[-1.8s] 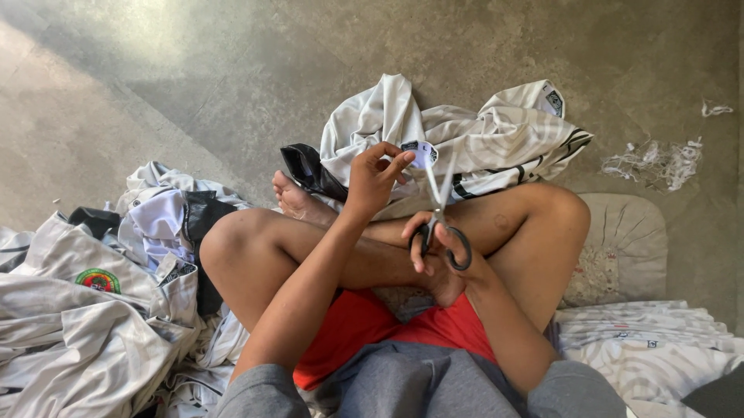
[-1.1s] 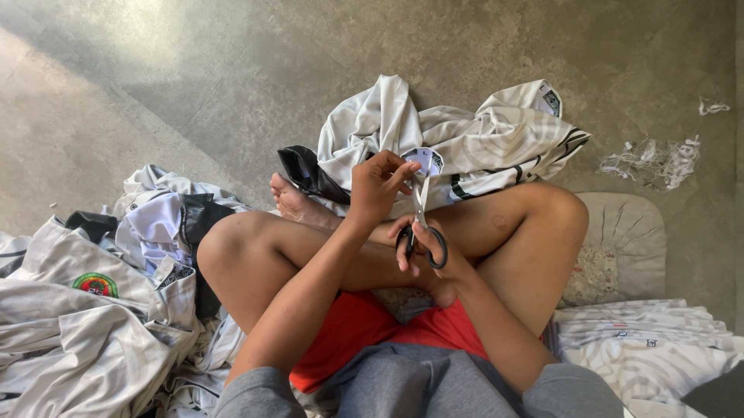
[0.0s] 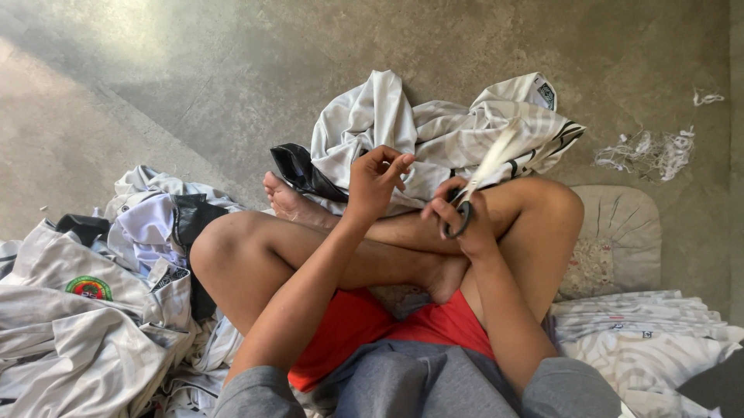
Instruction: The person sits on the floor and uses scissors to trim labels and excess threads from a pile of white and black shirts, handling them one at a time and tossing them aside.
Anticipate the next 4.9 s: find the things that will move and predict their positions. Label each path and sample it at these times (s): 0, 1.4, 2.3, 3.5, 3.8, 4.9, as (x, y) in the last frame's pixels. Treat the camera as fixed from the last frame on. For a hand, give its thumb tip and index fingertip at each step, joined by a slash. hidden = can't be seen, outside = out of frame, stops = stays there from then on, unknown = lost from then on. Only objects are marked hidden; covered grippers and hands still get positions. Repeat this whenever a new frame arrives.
black-handled scissors: (471, 189) (475, 136) (472, 149) (479, 148) (470, 149) (485, 158)
white long-sleeved shirt with black collar: (436, 139) (461, 140) (437, 137) stops
left hand: (411, 155)/(406, 166) (433, 191)/(432, 171) (444, 193)/(421, 178) (408, 165)/(414, 172) (402, 167)/(414, 153) (406, 160)/(410, 156)
right hand: (433, 198)/(436, 195) (471, 167)/(472, 150) (436, 160)/(456, 157) (439, 152)/(463, 157) (431, 156)/(454, 153) (450, 161)/(469, 161)

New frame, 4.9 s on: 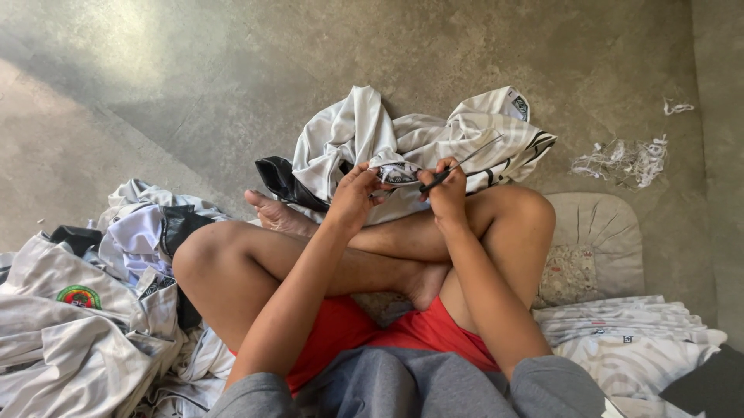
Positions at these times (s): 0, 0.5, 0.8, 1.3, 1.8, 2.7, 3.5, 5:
black-handled scissors: (453, 168) (443, 163) (439, 176) (437, 172) (449, 177) (425, 173) (389, 170) (628, 158)
white long-sleeved shirt with black collar: (407, 146) (406, 146) (406, 149) (404, 148) (401, 154) (402, 158) (405, 162) (424, 153)
left hand: (375, 171)/(380, 167) (385, 173)/(387, 188) (372, 167)/(373, 179) (373, 173)/(364, 164) (379, 184)/(385, 181) (328, 159)/(303, 142) (341, 180)/(338, 167) (514, 165)/(520, 153)
right hand: (420, 172)/(438, 172) (406, 175)/(425, 171) (415, 171)/(433, 170) (403, 181)/(422, 179) (435, 158)/(445, 168) (391, 183)/(410, 183) (362, 168)/(381, 168) (614, 133)/(623, 149)

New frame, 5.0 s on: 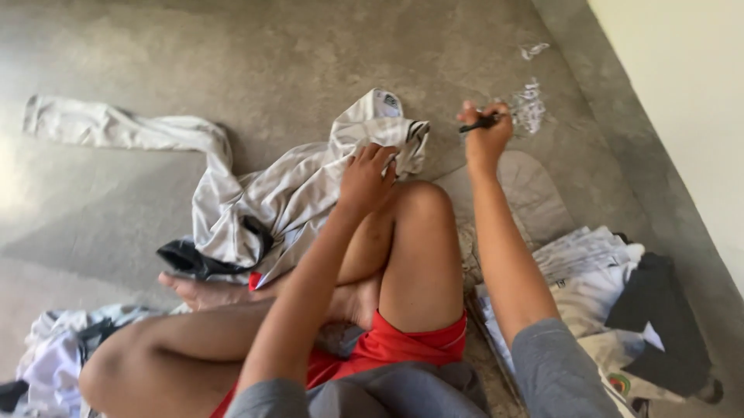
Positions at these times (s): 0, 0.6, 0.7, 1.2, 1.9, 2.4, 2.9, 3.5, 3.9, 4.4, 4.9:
black-handled scissors: (491, 120) (273, 231) (283, 227) (303, 214) (282, 221) (299, 214) (309, 232) (275, 259) (275, 263) (269, 264) (265, 265)
white long-sleeved shirt with black collar: (305, 186) (299, 189) (296, 198) (284, 203) (287, 198) (291, 193) (294, 184) (295, 190) (301, 189) stops
left hand: (392, 165)/(394, 152) (259, 250)/(250, 243) (244, 237)/(243, 233) (244, 245)/(222, 223) (218, 214)/(237, 223) (232, 223)/(242, 223) (251, 220)/(262, 216) (244, 219)/(252, 213) stops
right hand: (469, 102)/(483, 113) (255, 233)/(272, 232) (256, 230)/(275, 227) (276, 216)/(297, 212) (252, 240)/(275, 224) (274, 214)/(291, 210) (271, 244)/(286, 232) (271, 282)/(268, 279) (272, 281)/(268, 286) (278, 279)/(265, 288) (278, 281)/(262, 293)

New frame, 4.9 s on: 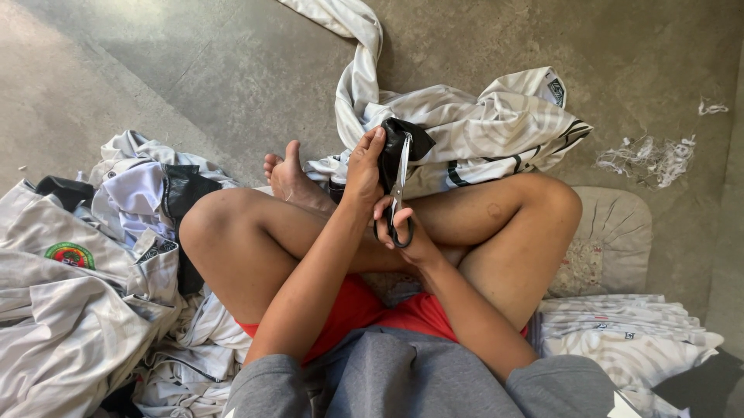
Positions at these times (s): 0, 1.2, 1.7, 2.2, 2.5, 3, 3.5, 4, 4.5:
black-handled scissors: (399, 192) (396, 195) (448, 182) (463, 168) (495, 121) (452, 163) (436, 159) (457, 157) (454, 160)
left hand: (380, 131)/(384, 128) (380, 131)/(385, 128) (401, 137)/(388, 118) (417, 176)/(411, 135) (376, 136)/(372, 140) (365, 112)/(372, 122) (361, 115)/(366, 127) (360, 111)/(359, 106) (326, 94)/(323, 99)
right hand: (413, 214)/(374, 215) (388, 220)/(371, 220) (420, 182)/(416, 180) (428, 162)/(447, 162) (453, 106)/(474, 113) (406, 157)/(428, 162) (405, 157)/(425, 155) (436, 145)/(451, 149) (436, 143)/(451, 151)

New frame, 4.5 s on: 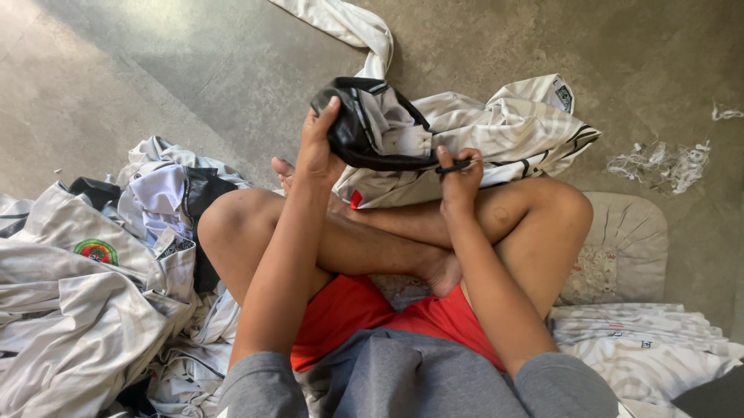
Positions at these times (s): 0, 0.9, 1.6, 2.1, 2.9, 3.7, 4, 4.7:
black-handled scissors: (463, 164) (412, 202) (452, 164) (454, 164) (457, 165) (399, 188) (405, 185) (436, 171)
left hand: (338, 97)/(335, 103) (338, 103)/(335, 108) (343, 114)/(351, 117) (397, 128)/(400, 122) (410, 156)/(404, 156) (389, 139)/(388, 141) (387, 137)/(385, 140) (372, 122)/(376, 125)
right hand: (444, 147)/(459, 155) (382, 192)/(405, 201) (415, 161)/(441, 164) (417, 157)/(440, 164) (421, 154)/(444, 162) (391, 198)/(375, 205) (409, 186)/(393, 234) (437, 170)/(405, 170)

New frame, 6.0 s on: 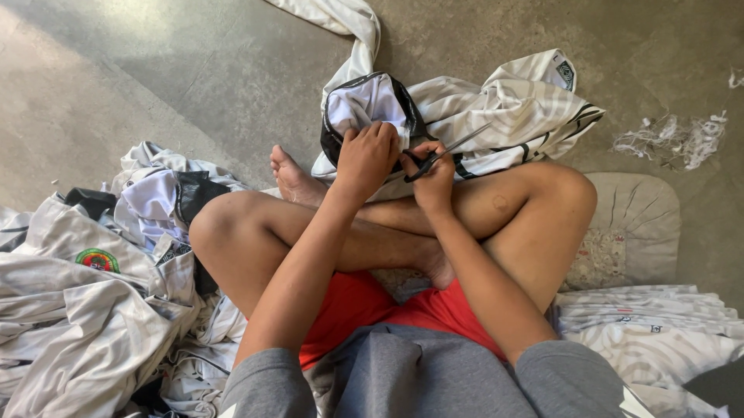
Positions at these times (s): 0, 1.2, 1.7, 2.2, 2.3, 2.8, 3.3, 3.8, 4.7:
black-handled scissors: (439, 154) (400, 186) (401, 178) (396, 179) (399, 175) (466, 152) (447, 145) (430, 162) (407, 91)
left hand: (396, 136)/(389, 139) (383, 128)/(384, 133) (385, 131)/(384, 132) (386, 131)/(385, 133) (386, 131)/(384, 133) (251, 95)/(274, 106) (394, 134)/(393, 126) (345, 106)/(324, 76) (349, 136)/(353, 110)
right hand: (400, 155)/(418, 152) (387, 191)/(370, 200) (389, 174)/(389, 228) (379, 171)/(385, 226) (383, 168)/(386, 222) (455, 137)/(451, 137) (417, 148)/(428, 147) (397, 172)/(411, 169) (384, 108)/(394, 87)

